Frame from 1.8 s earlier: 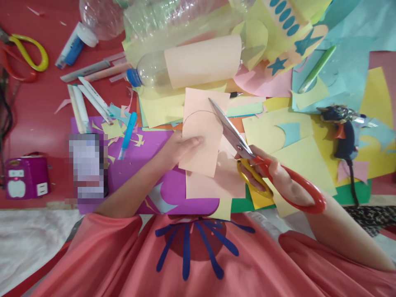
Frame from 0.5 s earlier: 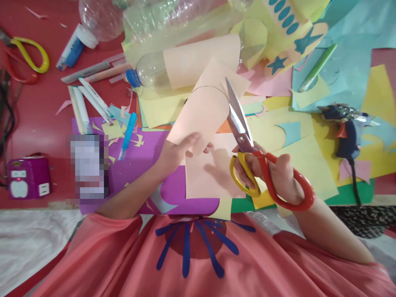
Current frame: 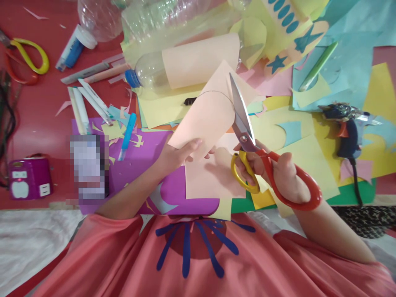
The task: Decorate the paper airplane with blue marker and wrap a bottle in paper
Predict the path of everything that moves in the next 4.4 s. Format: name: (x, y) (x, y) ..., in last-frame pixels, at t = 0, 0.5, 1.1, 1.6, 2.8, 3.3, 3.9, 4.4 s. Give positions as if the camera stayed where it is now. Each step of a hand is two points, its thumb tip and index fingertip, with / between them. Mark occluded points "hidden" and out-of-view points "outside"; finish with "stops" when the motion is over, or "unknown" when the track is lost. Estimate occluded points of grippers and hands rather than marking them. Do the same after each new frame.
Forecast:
large scissors with red and yellow handles: (254, 149) (252, 149) (249, 150) (229, 160) (236, 155) (238, 157) (233, 161) (234, 158)
rounded peach paper cutout: (205, 118) (201, 118) (195, 114) hidden (181, 124) (179, 123) (173, 125) (178, 127)
left hand: (203, 138)/(205, 148) (199, 135)/(200, 145) (162, 144)/(197, 133) unknown
right hand: (291, 150)/(238, 156) (291, 153)/(239, 156) (287, 149)/(234, 156) (252, 163)/(216, 167) (263, 158)/(226, 166) (265, 159)/(224, 164) (263, 164)/(219, 167) (267, 161)/(231, 169)

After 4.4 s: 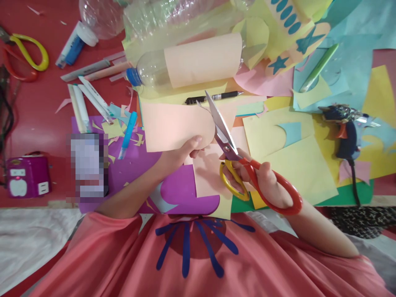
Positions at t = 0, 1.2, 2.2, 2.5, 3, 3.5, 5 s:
large scissors with red and yellow handles: (235, 158) (240, 160) (244, 161) (245, 161) (246, 160) (262, 133) (262, 123)
rounded peach paper cutout: (179, 126) (175, 120) (181, 120) (181, 118) (182, 117) (168, 106) (206, 134)
left hand: (201, 135)/(189, 157) (196, 132)/(187, 150) (198, 136)/(188, 147) (198, 135)/(189, 144) (198, 136)/(189, 143) (186, 123)/(181, 125) (191, 124)/(185, 107)
right hand: (269, 160)/(231, 168) (270, 167)/(225, 167) (268, 163)/(229, 165) (264, 164)/(229, 165) (256, 165)/(233, 166) (263, 147)/(261, 135) (212, 128)/(218, 109)

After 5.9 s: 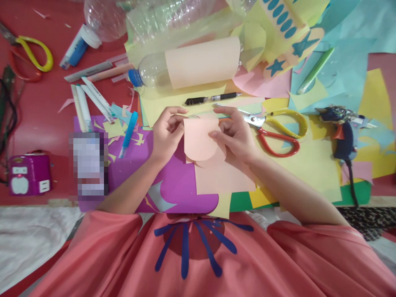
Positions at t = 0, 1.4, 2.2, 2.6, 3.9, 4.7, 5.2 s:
large scissors with red and yellow handles: (260, 124) (260, 124) (260, 124) (259, 122) (264, 135) (257, 135) (258, 135)
rounded peach paper cutout: (202, 138) (199, 111) (196, 112) (195, 112) (204, 111) stops
left hand: (192, 121)/(184, 116) (191, 126)/(197, 121) (192, 131)/(195, 115) (192, 130)/(194, 115) (199, 144)/(201, 118) stops
right hand: (207, 133)/(215, 115) (208, 140)/(209, 129) (282, 141)/(271, 121) (271, 138)/(266, 117) (266, 149)/(259, 130) (258, 150)/(255, 135) (259, 150)/(258, 138)

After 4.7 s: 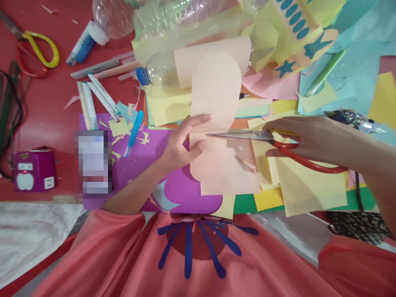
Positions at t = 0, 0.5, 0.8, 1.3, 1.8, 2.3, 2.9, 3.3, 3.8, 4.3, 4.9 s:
large scissors with red and yellow handles: (269, 137) (270, 137) (272, 138) (273, 137) (268, 140) (265, 138) (263, 137) (257, 139) stops
right hand: (266, 152)/(261, 136) (267, 151)/(265, 139) (269, 152)/(269, 142) (269, 152)/(267, 137) (261, 151)/(260, 137) (258, 147)/(259, 136) (257, 148)/(261, 135) (252, 150)/(255, 136) stops

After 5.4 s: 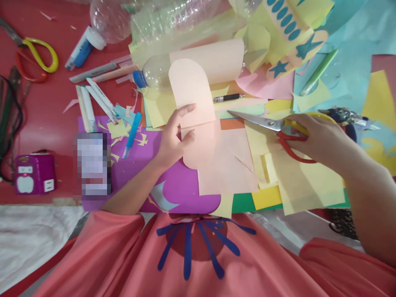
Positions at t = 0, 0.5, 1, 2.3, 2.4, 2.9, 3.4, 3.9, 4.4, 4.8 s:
rounded peach paper cutout: (194, 99) (202, 106) (223, 124) (227, 127) (231, 124) (230, 157) (222, 158) (219, 162) stops
rounded peach paper cutout: (199, 147) (205, 152) (207, 161) (222, 168) (216, 159) (190, 140) (196, 143) (195, 149) stops
peach paper sheet: (226, 163) (226, 163) (226, 163) (200, 181) stops
left hand: (198, 133)/(195, 107) (197, 128)/(202, 119) (204, 140)/(213, 123) (176, 157)/(181, 144) (191, 153)/(189, 128) (181, 137)/(181, 117) (190, 139)/(193, 119) (199, 134)/(202, 120) (199, 134)/(202, 118) (194, 124)/(201, 111)
right hand: (281, 136)/(280, 121) (254, 139)/(250, 135) (219, 138)/(225, 122) (225, 138)/(234, 129) (225, 136)/(235, 130) (228, 149)/(220, 142) (217, 148)/(212, 155) (209, 136)/(203, 121) (201, 142)/(203, 119) (203, 140)/(204, 118)

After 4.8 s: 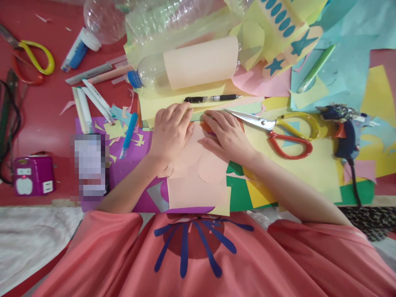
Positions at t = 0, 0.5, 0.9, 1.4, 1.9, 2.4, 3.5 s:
large pale yellow paper sheet: (181, 96) (204, 92) (205, 88) (206, 91) (211, 118) (207, 134) (207, 134)
blue-capped plastic bottle wrapped in peach paper: (192, 64) (192, 64) (192, 64) (192, 64) (192, 64) (186, 31) (187, 34)
left hand: (190, 124)/(197, 111) (189, 95)/(200, 98) (187, 99)/(197, 102) (190, 75)/(194, 87) unknown
right hand: (200, 140)/(200, 117) (213, 97)/(204, 104) (203, 86)/(204, 94) (208, 82)/(209, 99) (228, 131)/(240, 159) (226, 200)/(224, 214) (244, 111)/(232, 104)

